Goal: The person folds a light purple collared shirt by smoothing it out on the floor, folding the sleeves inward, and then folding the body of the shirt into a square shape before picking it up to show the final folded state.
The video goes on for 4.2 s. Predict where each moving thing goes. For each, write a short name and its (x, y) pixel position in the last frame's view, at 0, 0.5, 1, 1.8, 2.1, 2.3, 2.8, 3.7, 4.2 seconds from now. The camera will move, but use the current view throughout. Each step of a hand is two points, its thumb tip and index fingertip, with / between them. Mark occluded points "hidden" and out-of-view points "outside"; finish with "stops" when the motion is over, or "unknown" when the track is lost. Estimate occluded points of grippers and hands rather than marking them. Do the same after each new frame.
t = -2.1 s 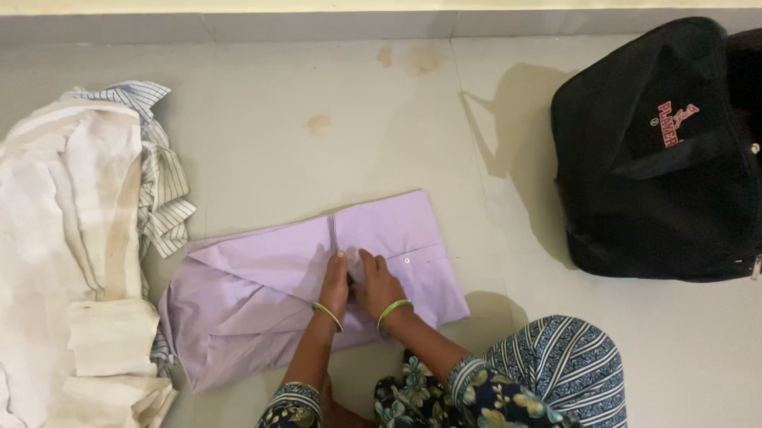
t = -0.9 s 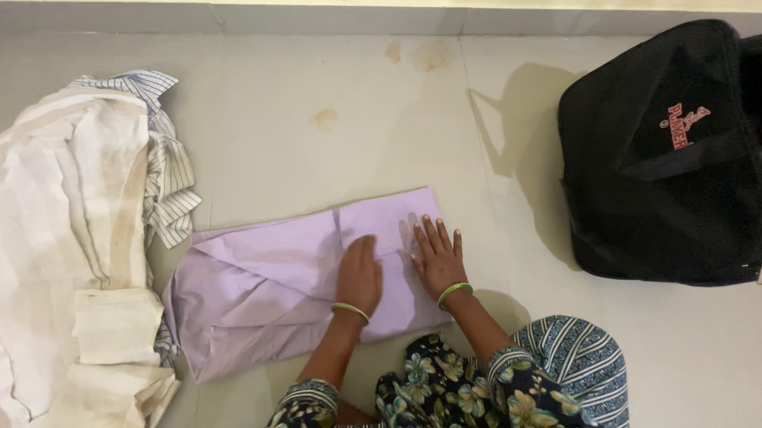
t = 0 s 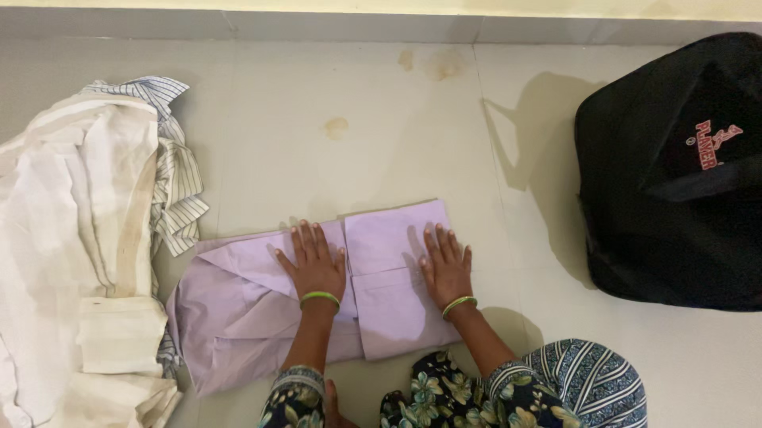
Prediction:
light purple collared shirt: (317, 295) (317, 294) (323, 296) (364, 311) (337, 305) (326, 298) (334, 285) (327, 294) (388, 294)
left hand: (342, 251)/(317, 225) (385, 277)/(367, 242) (370, 281)/(346, 254) (416, 329)/(406, 304) (386, 322)/(398, 311) (370, 323)/(383, 315) (350, 325)/(364, 318) (341, 324)/(355, 318) (328, 322)/(334, 319)
right hand: (421, 261)/(425, 231) (414, 255)/(421, 226) (448, 257)/(464, 233) (466, 322)/(478, 279) (358, 306)/(361, 259) (291, 301)/(294, 257) (274, 291)/(279, 253) (398, 264)/(401, 239) (471, 323)/(473, 306)

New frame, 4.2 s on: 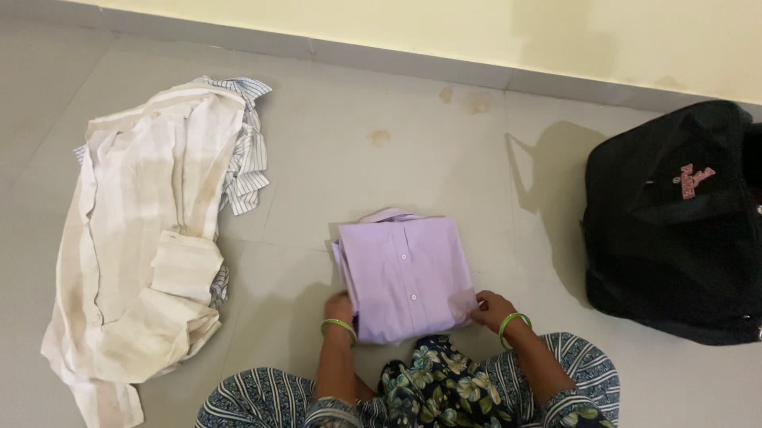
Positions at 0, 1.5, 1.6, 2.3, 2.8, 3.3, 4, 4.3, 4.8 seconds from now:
light purple collared shirt: (402, 277) (397, 281) (397, 281) (395, 277) (391, 279) (388, 271) (386, 275) stops
left hand: (348, 291)/(354, 292) (349, 274)/(328, 266) (348, 270)/(332, 267) (334, 270)/(329, 269) (329, 273)/(326, 276) (346, 264)/(329, 245) (333, 266)/(301, 257) (376, 262)/(358, 235) (322, 255)/(297, 243)
right hand: (470, 313)/(474, 302) (452, 260)/(454, 251) (452, 255)/(453, 245) (443, 239)/(444, 220) (432, 239)/(431, 233) (433, 243)/(430, 221) (434, 245)/(445, 219) (396, 245)/(401, 214) (428, 240)/(438, 216)

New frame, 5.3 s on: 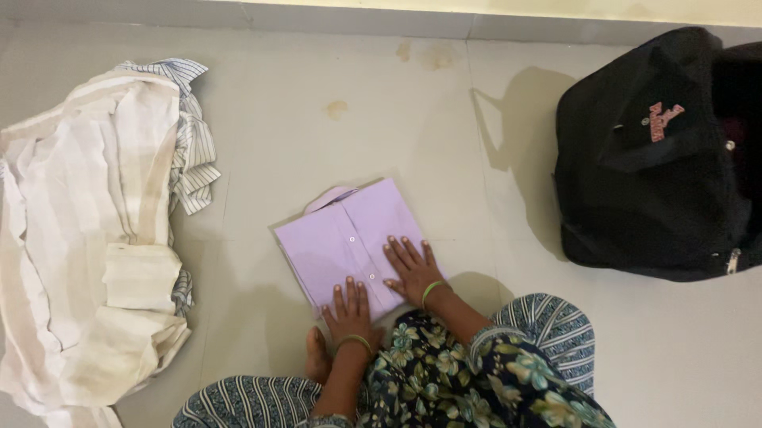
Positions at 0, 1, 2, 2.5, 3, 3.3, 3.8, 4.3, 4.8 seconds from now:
light purple collared shirt: (357, 253) (363, 265) (315, 224) (367, 256) (365, 258) stops
left hand: (384, 330)/(360, 285) (382, 367)/(356, 335) (384, 365)/(373, 355) (359, 357)/(340, 326) (317, 323)/(296, 307) (316, 298)/(293, 294) (312, 296)/(304, 297) (310, 305)/(302, 300) (372, 226)/(370, 216)
right hand: (387, 278)/(388, 243) (390, 320)/(353, 296) (344, 237)/(333, 204) (392, 305)/(389, 298) (436, 279)/(435, 274) (433, 253)/(434, 246) (428, 256)/(430, 248) (421, 269)/(420, 263) (420, 272)/(418, 265)

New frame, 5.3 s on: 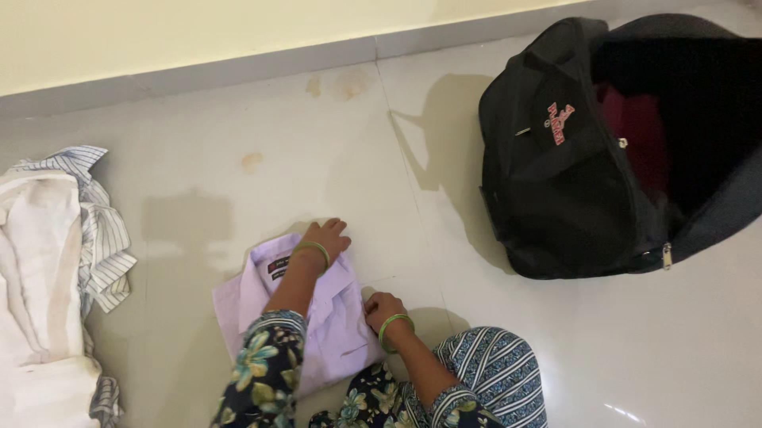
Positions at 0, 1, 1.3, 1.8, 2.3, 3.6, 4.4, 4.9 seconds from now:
light purple collared shirt: (300, 313) (301, 317) (299, 317) (298, 312) (302, 312) (294, 311) (305, 321) (319, 324)
left hand: (333, 250)/(341, 245) (337, 248)/(337, 232) (332, 245)/(335, 229) (329, 239)/(332, 219) (201, 317)/(196, 314) (235, 333)/(224, 333) (327, 406)/(308, 361) (305, 417)/(282, 392)
right hand: (370, 317)/(368, 312) (374, 324)/(370, 319) (376, 330)/(372, 323) (375, 313)/(377, 322) (372, 314)/(374, 312) (379, 306)/(382, 298) (347, 371)/(336, 330) (372, 367)/(367, 339)

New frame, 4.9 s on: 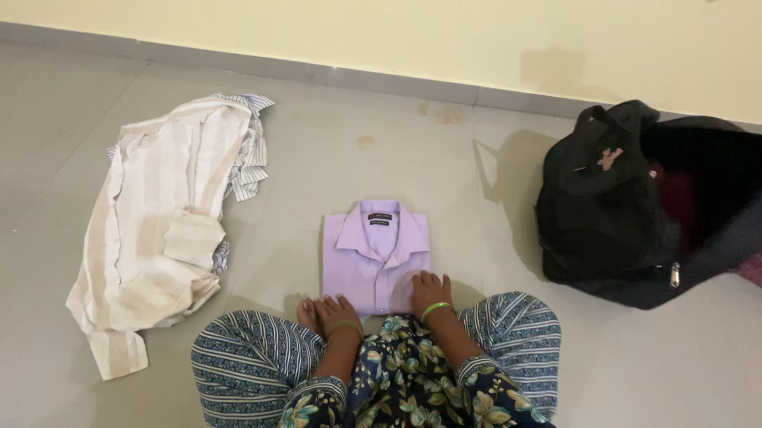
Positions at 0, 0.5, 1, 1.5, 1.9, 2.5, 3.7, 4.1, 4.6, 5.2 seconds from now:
left hand: (349, 319)/(337, 296) (365, 338)/(361, 335) (393, 328)/(390, 322) (387, 327)/(385, 313) (351, 274)/(348, 272) (366, 257)/(362, 257) (382, 248)/(381, 250) (382, 247)/(381, 250) (378, 242)/(377, 242) (378, 245)/(375, 243)
right hand: (415, 295)/(416, 276) (411, 326)/(419, 329) (413, 332)/(415, 333) (406, 324)/(409, 325) (408, 279)/(409, 278) (403, 255)/(405, 260) (387, 258)/(389, 258) stops

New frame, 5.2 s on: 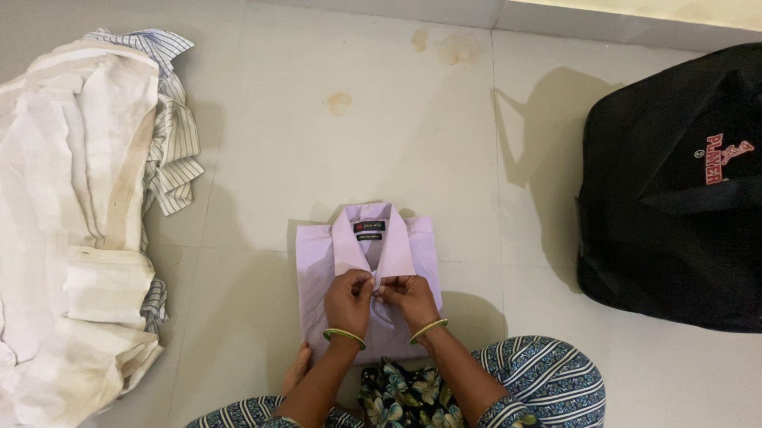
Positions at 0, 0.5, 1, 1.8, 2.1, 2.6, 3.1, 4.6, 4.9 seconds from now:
left hand: (371, 281)/(367, 277) (378, 295)/(370, 280) (372, 288)/(368, 282) (372, 287)/(370, 283) (372, 289)/(371, 283) (374, 288)/(371, 280) (369, 283)/(366, 277) (400, 375)/(387, 323) (396, 378)/(386, 322)
right hand: (382, 290)/(379, 283) (383, 285)/(382, 283) (381, 287)/(379, 284) (380, 288)/(379, 284) (381, 288)/(380, 284) (381, 286)/(380, 284) (379, 283)/(386, 278) (367, 277)/(385, 272) (368, 273)/(387, 267)

